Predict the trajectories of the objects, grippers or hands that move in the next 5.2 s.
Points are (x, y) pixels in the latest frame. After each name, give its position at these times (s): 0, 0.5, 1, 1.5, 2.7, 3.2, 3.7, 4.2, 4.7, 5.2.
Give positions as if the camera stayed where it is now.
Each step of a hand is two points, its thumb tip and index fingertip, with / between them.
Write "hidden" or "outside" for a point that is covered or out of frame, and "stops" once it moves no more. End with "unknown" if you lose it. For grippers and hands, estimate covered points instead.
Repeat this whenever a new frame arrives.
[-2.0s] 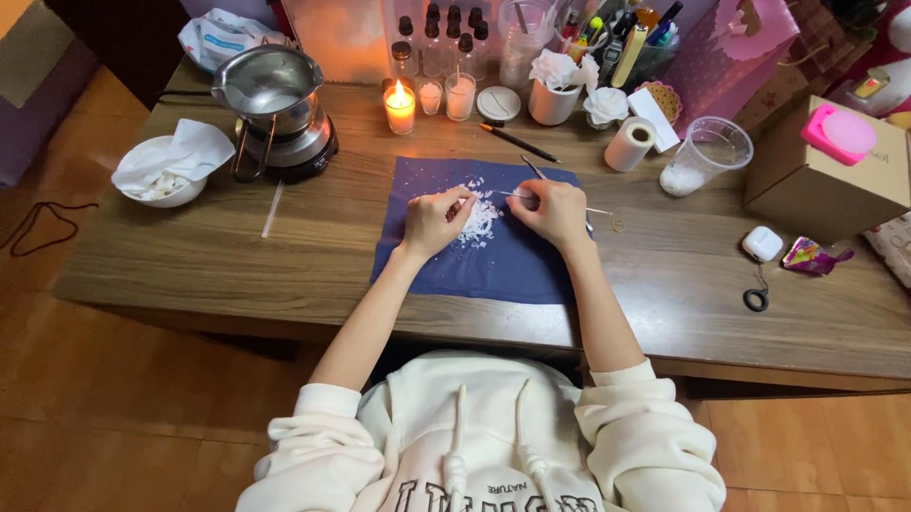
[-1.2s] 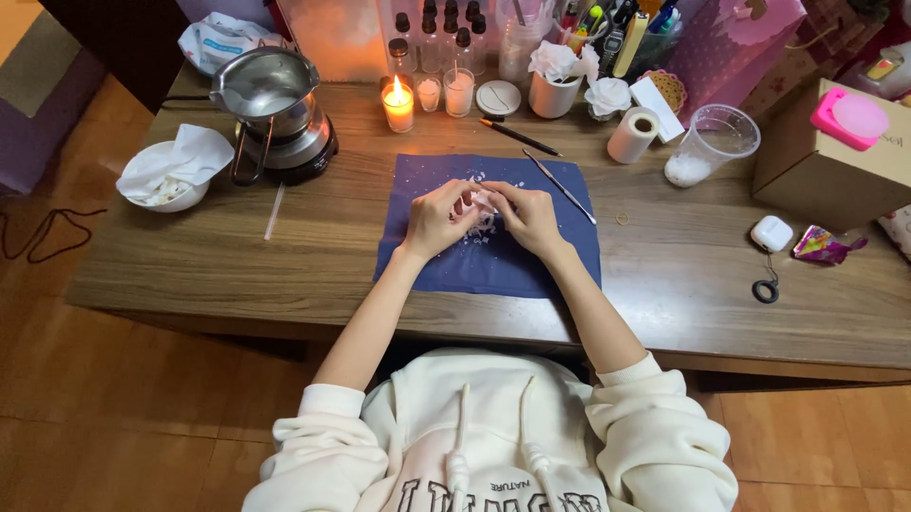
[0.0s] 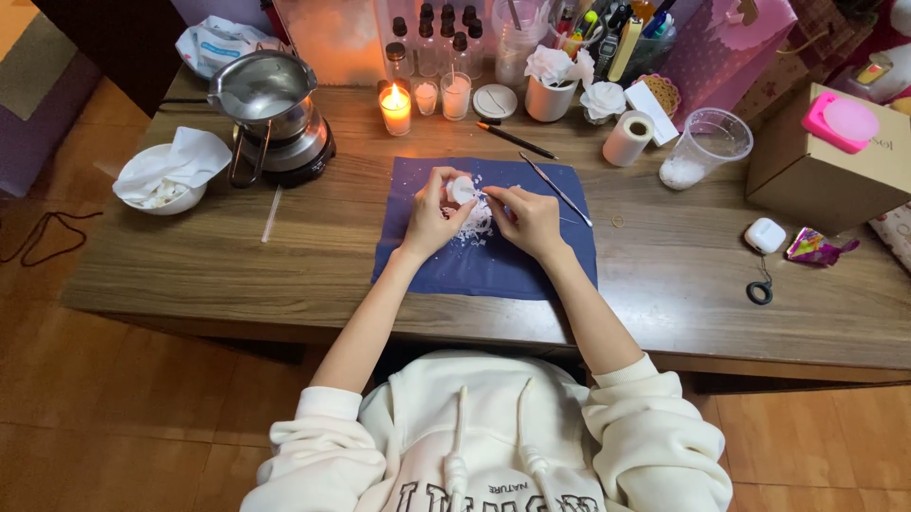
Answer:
small white cylindrical candle: (460, 191) (449, 204) (443, 206) (445, 206) (447, 202) (450, 198) (433, 191) (444, 198) (453, 198) (452, 192)
thin needle-like stick: (524, 206) (520, 211) (507, 224) (502, 233) (506, 219) (516, 214) (519, 214) (511, 218) (513, 215) (507, 211)
left hand: (473, 202)/(459, 177) (467, 200)/(455, 198) (458, 196)/(444, 201) (446, 195)/(440, 200) (462, 196)/(455, 200) (470, 199)/(458, 191) (454, 188)/(437, 179) (460, 190)/(448, 187) (466, 205)/(470, 184) (472, 201)/(460, 179)
right hand: (492, 196)/(487, 194) (481, 212)/(480, 212) (485, 217)/(476, 222) (480, 236)/(469, 227) (472, 209)/(469, 212) (478, 209)/(480, 212) (482, 207)/(485, 212) (476, 211)/(473, 212) (483, 206)/(486, 214) (483, 204)/(485, 203)

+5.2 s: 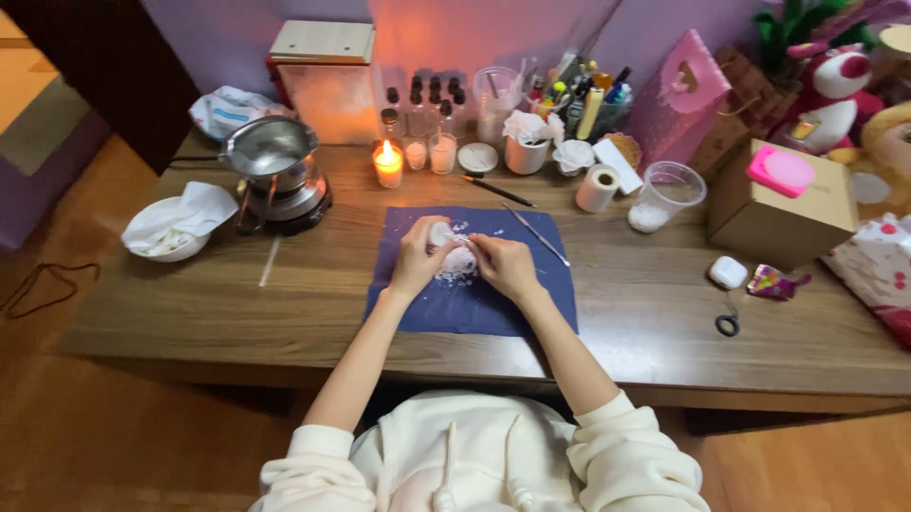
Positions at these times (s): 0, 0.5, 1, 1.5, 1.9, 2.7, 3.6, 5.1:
left hand: (459, 243)/(447, 223) (463, 247)/(439, 231) (466, 247)/(447, 238) (465, 251)/(446, 242) (466, 252)/(445, 249) (467, 248)/(442, 258) (465, 244)/(444, 257) (461, 252)/(450, 236)

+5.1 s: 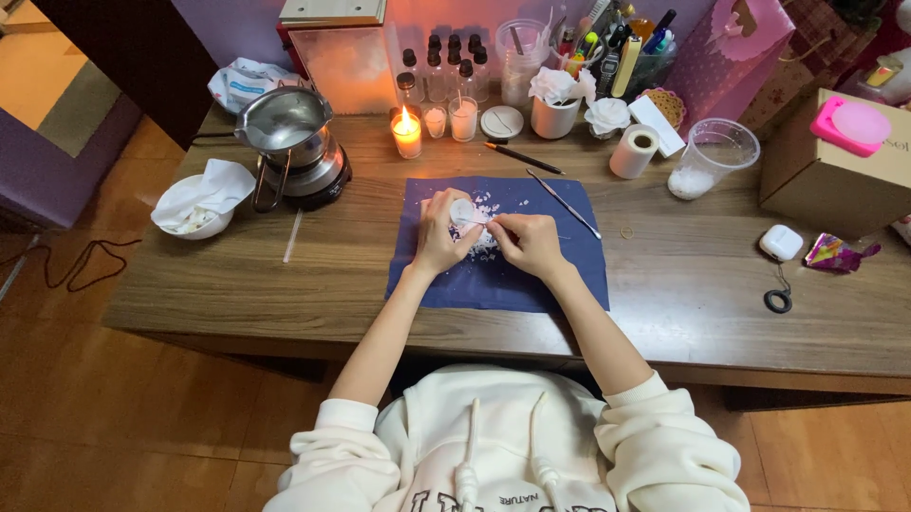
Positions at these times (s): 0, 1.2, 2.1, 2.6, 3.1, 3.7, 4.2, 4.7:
small white cylindrical candle: (461, 213) (458, 220) (462, 216) (460, 220) (456, 226) (456, 220) (444, 203) (449, 208)
left hand: (482, 227)/(470, 210) (488, 222)/(464, 217) (489, 221)/(466, 211) (487, 219)/(465, 218) (489, 222)/(463, 228) (486, 216)/(463, 226) (468, 203)/(455, 201) (467, 214)/(460, 205)
right hand: (489, 220)/(496, 234) (489, 222)/(496, 232) (491, 221)/(494, 232) (490, 220)/(494, 230) (495, 221)/(500, 227) (496, 216)/(500, 221) (497, 213)/(506, 218) (497, 215)/(508, 221)

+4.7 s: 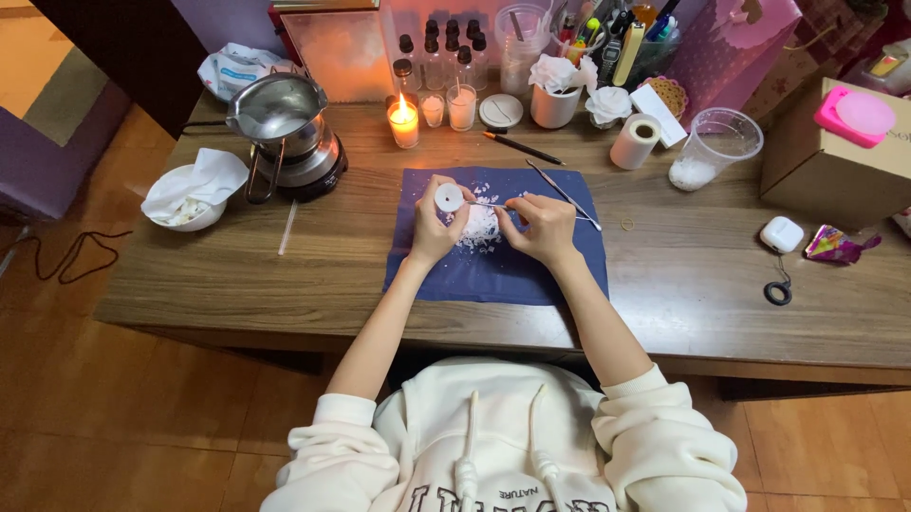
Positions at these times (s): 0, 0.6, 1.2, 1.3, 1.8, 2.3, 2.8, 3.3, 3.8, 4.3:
small white cylindrical candle: (448, 199) (455, 203) (463, 213) (461, 213) (455, 219) (452, 202) (456, 198) (466, 207) (460, 211) (452, 217)
left hand: (466, 205)/(459, 196) (479, 212)/(467, 200) (489, 216)/(471, 203) (489, 214)/(470, 205) (488, 214)/(464, 225) (482, 207)/(467, 195) (464, 210)/(464, 192) (493, 224)/(476, 197) (484, 211)/(470, 206) (484, 207)/(466, 217)

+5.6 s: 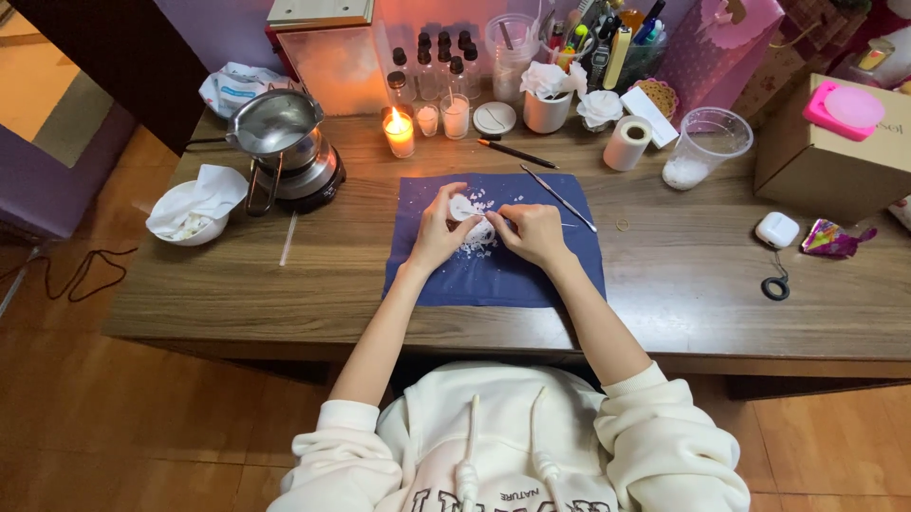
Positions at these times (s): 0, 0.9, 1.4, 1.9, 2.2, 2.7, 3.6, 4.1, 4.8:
small white cylindrical candle: (460, 209) (457, 220) (454, 224) (454, 216) (457, 220) (454, 223) (438, 217) (458, 213) (457, 209)
left hand: (480, 219)/(464, 185) (480, 220)/(462, 220) (482, 218)/(467, 233) (483, 219)/(464, 209) (481, 217)/(468, 218) (483, 218)/(467, 229) (463, 201)/(463, 207) (474, 219)/(463, 206) (478, 218)/(466, 199)

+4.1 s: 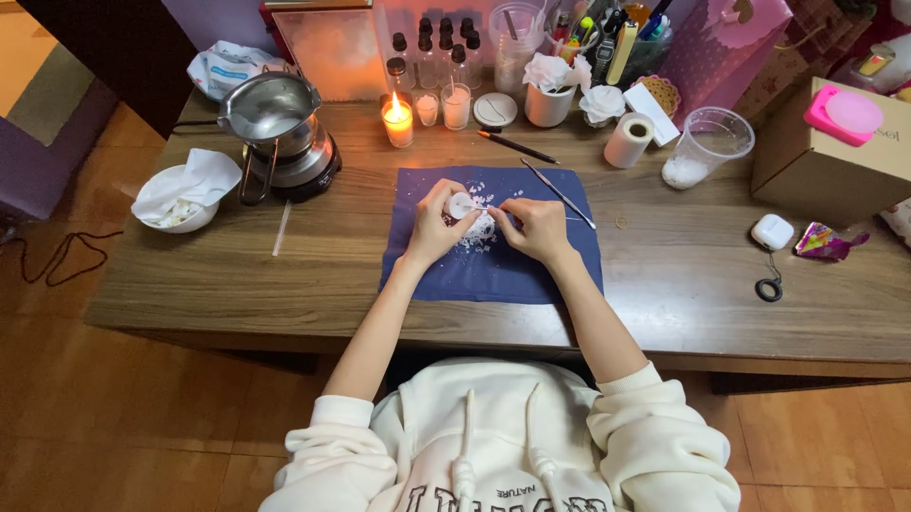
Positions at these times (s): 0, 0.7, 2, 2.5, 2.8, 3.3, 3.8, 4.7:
small white cylindrical candle: (460, 206) (459, 202) (456, 218) (451, 221) (451, 222) (441, 207) (439, 208) (430, 204)
left hand: (476, 213)/(466, 199) (480, 212)/(468, 192) (479, 215)/(465, 220) (479, 224)/(463, 231) (478, 219)/(462, 240) (467, 197)/(464, 182) (463, 194)/(464, 197) (451, 192)/(451, 198)

